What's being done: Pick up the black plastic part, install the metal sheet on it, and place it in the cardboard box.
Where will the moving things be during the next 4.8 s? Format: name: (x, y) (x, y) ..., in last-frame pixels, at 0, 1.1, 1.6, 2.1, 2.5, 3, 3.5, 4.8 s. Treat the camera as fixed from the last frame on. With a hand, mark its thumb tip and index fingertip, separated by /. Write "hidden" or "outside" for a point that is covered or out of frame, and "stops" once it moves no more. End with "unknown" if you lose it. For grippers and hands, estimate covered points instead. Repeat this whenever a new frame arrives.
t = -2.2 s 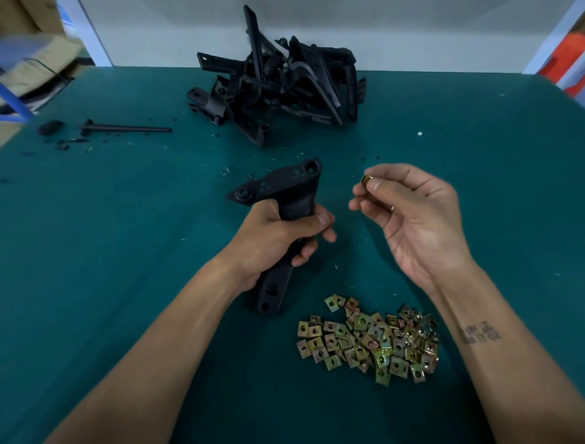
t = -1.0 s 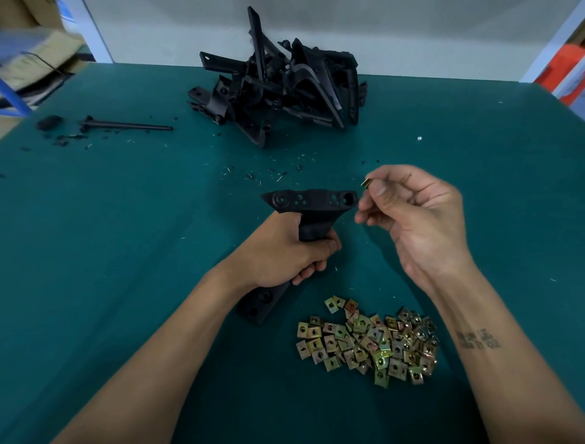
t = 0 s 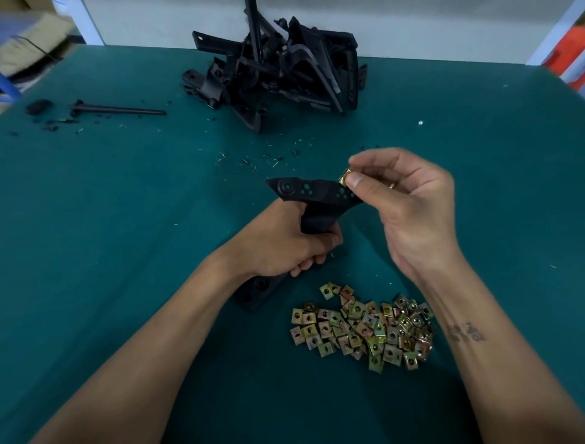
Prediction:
black plastic bracket: (313, 222) (283, 200) (292, 203) (304, 222) (312, 236) (316, 234) (318, 233) (321, 232)
brass metal clip: (346, 178) (285, 147) (307, 155) (334, 178) (357, 207) (359, 207) hidden (365, 220)
brass metal clip: hidden hidden (317, 205) (384, 159) (358, 169) (373, 165) hidden (332, 199)
left hand: (334, 237)/(327, 244) (310, 191)/(317, 191) (319, 211)/(330, 204) (327, 203)/(339, 204) (343, 228)/(352, 235) (343, 230)/(351, 235) (345, 233)/(339, 246) (344, 233)/(342, 247)
right hand: (344, 181)/(354, 164) (331, 200)/(325, 200) (323, 203)/(318, 201) (387, 165)/(383, 146) (361, 172)/(349, 163) (361, 173)/(359, 163) (335, 181)/(332, 175) (353, 196)/(345, 205)

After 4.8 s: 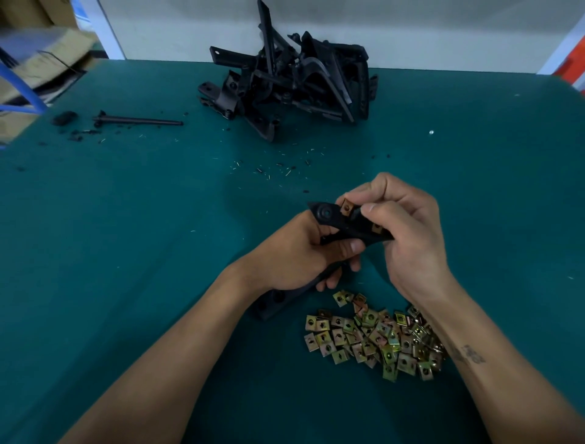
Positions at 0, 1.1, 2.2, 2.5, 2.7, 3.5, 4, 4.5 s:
black plastic bracket: (334, 240) (562, 285) hidden hidden hidden (354, 67) (317, 189) (321, 206)
brass metal clip: (378, 228) outside hidden hidden hidden hidden hidden hidden
brass metal clip: (346, 208) (535, 232) hidden hidden hidden hidden hidden hidden
left hand: (357, 241)/(355, 254) (583, 320)/outside unknown
right hand: (367, 204)/(359, 213) (533, 342)/(546, 305) unknown

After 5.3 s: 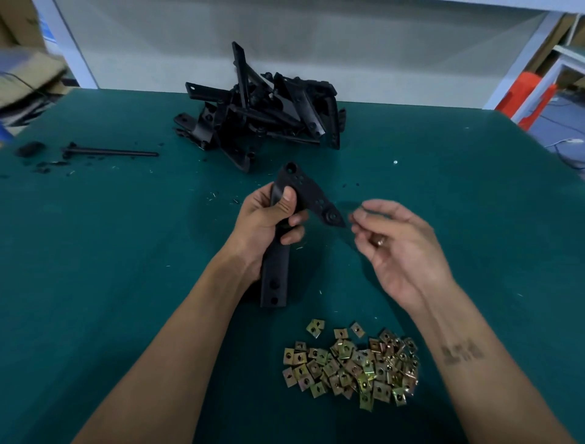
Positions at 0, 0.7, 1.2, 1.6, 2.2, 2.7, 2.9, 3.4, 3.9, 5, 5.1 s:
black plastic bracket: (282, 224) (286, 229) (285, 228) (285, 230) (284, 231) (285, 234) (279, 232) (288, 235) (287, 235) (303, 249) (303, 249)
brass metal clip: (353, 217) (335, 201) (335, 203) (335, 204) (333, 207) (328, 216) (317, 204) (328, 211) (328, 211) (347, 251) (347, 250)
brass metal clip: (317, 325) (317, 325) (317, 325) (317, 325) (317, 325) (317, 325) (317, 325) (317, 325) (300, 338) (348, 202) (345, 205)
left hand: (295, 190)/(283, 205) (311, 201)/(300, 206) (311, 202)/(301, 206) (311, 203)/(305, 206) (309, 202)/(303, 207) (313, 210)/(310, 212) (302, 198)/(301, 206) (307, 202)/(308, 216) (308, 202)/(308, 216) (333, 232)/(334, 233) (335, 232)/(331, 233)
right hand: (356, 221)/(360, 207) (335, 202)/(342, 204) (337, 204)/(342, 207) (336, 206)/(346, 210) (345, 207)/(349, 217) (359, 209)/(339, 221) (359, 204)/(325, 208) (308, 332)/(305, 309) (297, 339)/(301, 335) (351, 209)/(350, 197) (348, 208)/(353, 201)

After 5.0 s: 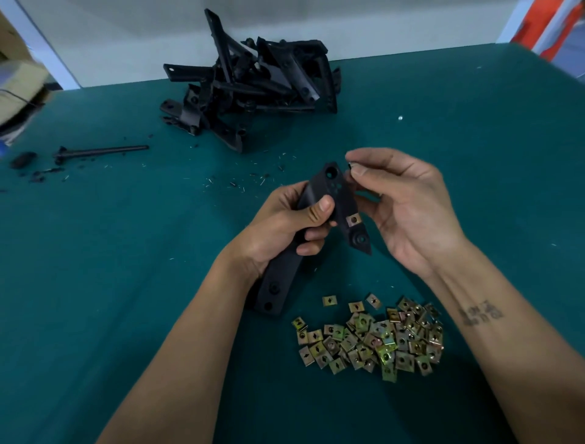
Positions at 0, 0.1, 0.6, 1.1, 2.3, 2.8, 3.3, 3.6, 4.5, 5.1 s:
black plastic bracket: (306, 224) (306, 224) (301, 223) (298, 222) (295, 223) (294, 224) (297, 214) (348, 207) hidden hidden
brass metal clip: (354, 220) (354, 219) (349, 215) (344, 211) (341, 211) (340, 199) (339, 188) (380, 156) hidden hidden
brass metal clip: (349, 167) (346, 171) (336, 175) (332, 176) (326, 175) (321, 178) (314, 161) (340, 134) hidden hidden
left hand: (336, 202)/(337, 203) (337, 201)/(335, 203) (327, 200)/(327, 205) (336, 202)/(323, 205) (322, 198)/(320, 207) (319, 200)/(323, 204) (314, 175)/(320, 191) (319, 149)/(353, 154) outside unknown
right hand: (353, 174)/(349, 161) (349, 173)/(353, 164) (339, 173)/(349, 178) (368, 158)/(334, 178) (343, 177)/(337, 187) (319, 210)/(332, 179) (319, 205)/(324, 162) (364, 199)/(365, 191) outside unknown

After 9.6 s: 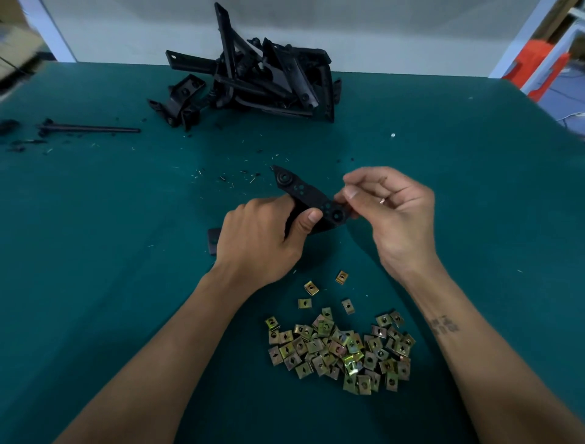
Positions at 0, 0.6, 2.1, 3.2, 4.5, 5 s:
black plastic bracket: (292, 212) (290, 212) (292, 213) (266, 193) (291, 207) (293, 209)
brass metal clip: (345, 189) (328, 193) (333, 198) hidden (352, 171) (372, 171)
left hand: (317, 205)/(279, 229) (307, 204)/(290, 212) (311, 204)/(295, 211) (282, 177)/(266, 195) (302, 199)/(285, 215) (303, 200)/(285, 215)
right hand: (346, 190)/(346, 177) (332, 197)/(334, 190) (334, 195)/(336, 189) (235, 333)/(246, 322) (349, 177)/(348, 167) (380, 167)/(376, 172)

